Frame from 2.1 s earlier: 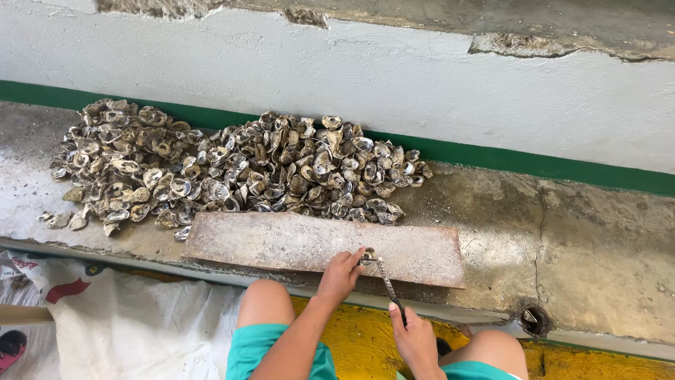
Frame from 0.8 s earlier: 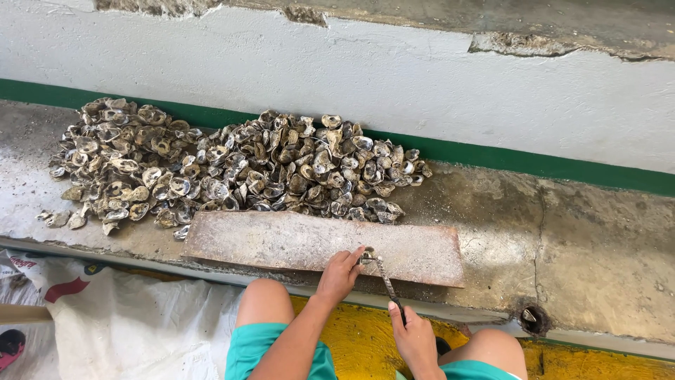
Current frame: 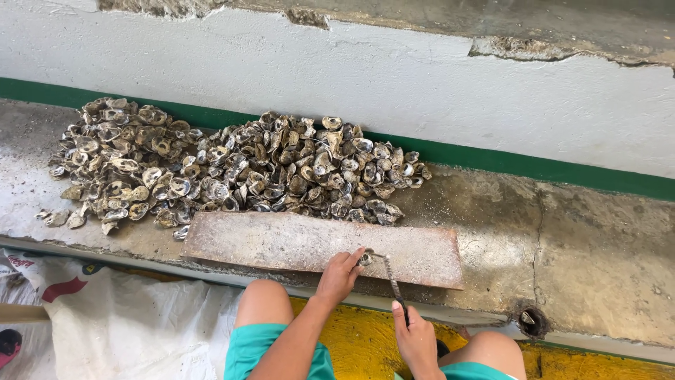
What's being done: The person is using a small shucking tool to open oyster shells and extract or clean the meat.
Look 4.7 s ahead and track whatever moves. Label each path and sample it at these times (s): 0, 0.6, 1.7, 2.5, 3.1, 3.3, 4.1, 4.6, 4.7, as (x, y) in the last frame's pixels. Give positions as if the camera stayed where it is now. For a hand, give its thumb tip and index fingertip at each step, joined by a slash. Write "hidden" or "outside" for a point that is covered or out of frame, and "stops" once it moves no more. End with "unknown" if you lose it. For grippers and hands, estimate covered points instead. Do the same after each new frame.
L-shaped metal pick with black handle: (397, 292) (394, 293) (390, 294) (389, 294) (391, 294) (412, 289) (388, 288) (390, 287) (385, 291)
right hand: (396, 305)/(405, 323) (393, 305)/(403, 326) (390, 307)/(402, 326) (390, 307)/(402, 326) (391, 307)/(401, 326) (410, 299)/(408, 319) (388, 299)/(396, 319) stops

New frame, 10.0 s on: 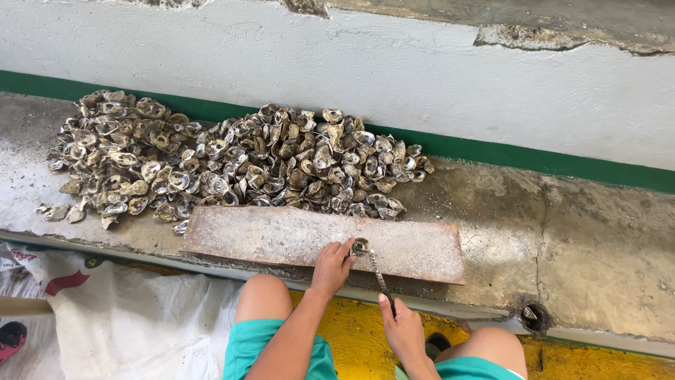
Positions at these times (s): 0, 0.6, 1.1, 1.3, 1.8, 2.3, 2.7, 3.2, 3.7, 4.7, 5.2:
L-shaped metal pick with black handle: (384, 288) (384, 286) (384, 286) (383, 287) (383, 286) (419, 280) (418, 280) (397, 282) (408, 283) stops
small pale oyster shell: (360, 246) (360, 247) (359, 248) (360, 248) (360, 247) (349, 233) (363, 239) (357, 248) (367, 248) stops
left hand: (353, 258)/(352, 237) (353, 258)/(353, 238) (353, 259)/(353, 239) (353, 259)/(353, 239) (352, 258)/(353, 238) (349, 247)/(345, 229) (348, 242)/(350, 243) (349, 237)/(341, 230) (363, 253)/(358, 239) (366, 256)/(364, 244) (366, 255)/(364, 244)
right hand: (383, 297)/(393, 317) (382, 296)/(393, 317) (383, 296)/(391, 315) (382, 298)/(392, 318) (382, 296)/(392, 314) (416, 289)/(407, 308) (415, 288)/(406, 307) (395, 292)/(394, 311) (406, 293)/(400, 314) (400, 293)/(396, 315) (401, 293)/(396, 314)

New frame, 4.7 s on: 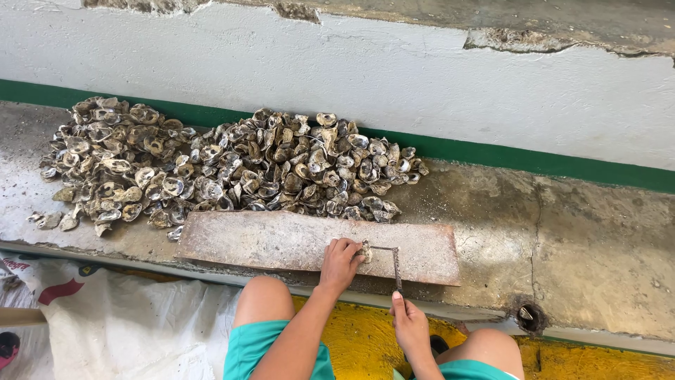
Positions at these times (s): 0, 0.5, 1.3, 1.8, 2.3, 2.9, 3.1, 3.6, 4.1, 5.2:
L-shaped metal pick with black handle: (399, 285) (399, 282) (407, 284) (397, 305) (425, 283) (425, 284) (425, 284) (425, 285) (419, 287) (420, 314)
small pale oyster shell: (365, 252) (365, 251) (365, 253) (356, 240) (360, 242) (355, 245) (352, 246) (243, 189) (199, 186) hidden
left hand: (362, 258)/(360, 246) (362, 257)/(360, 246) (363, 260)/(360, 246) (355, 250)/(347, 241) (356, 251)/(349, 240) (361, 255)/(352, 241) (359, 254)/(347, 248) (249, 196)/(239, 190) (205, 190)/(185, 179) (362, 336)/(353, 337)
right hand: (397, 295)/(393, 317) (397, 295)/(393, 316) (404, 293)/(398, 312) (400, 306)/(391, 327) (430, 278)/(414, 290) (427, 280)/(412, 294) (427, 280)/(412, 293) (428, 282)/(412, 295) (422, 284)/(407, 300) (415, 321)/(409, 327)

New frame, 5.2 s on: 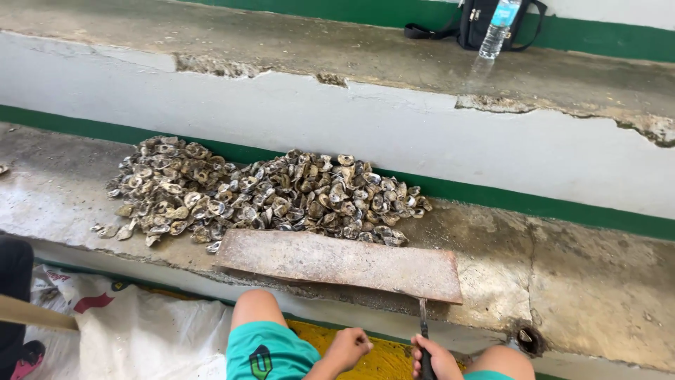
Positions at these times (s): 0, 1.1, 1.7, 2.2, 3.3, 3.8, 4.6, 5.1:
L-shaped metal pick with black handle: (424, 329) (429, 302) (441, 275) (438, 276) (431, 280) (418, 286) (409, 294) (410, 291)
round dark-and-white oyster shell: hidden hidden hidden hidden (368, 259) (380, 264) (385, 262) (385, 262)
left hand: (370, 343)/(361, 345) (378, 321)/(368, 324) (346, 205)/(339, 199) (340, 213)/(336, 200) (356, 259)/(350, 254) (383, 276)/(371, 254) (385, 273)/(378, 253) (385, 272)/(379, 253)
right hand: (419, 335)/(413, 342) (422, 306)/(423, 314) (434, 277)/(432, 286) (429, 279)/(428, 288) (424, 282)/(422, 291) (414, 299)/(416, 313) (410, 307)/(414, 323) (411, 304)/(416, 320)

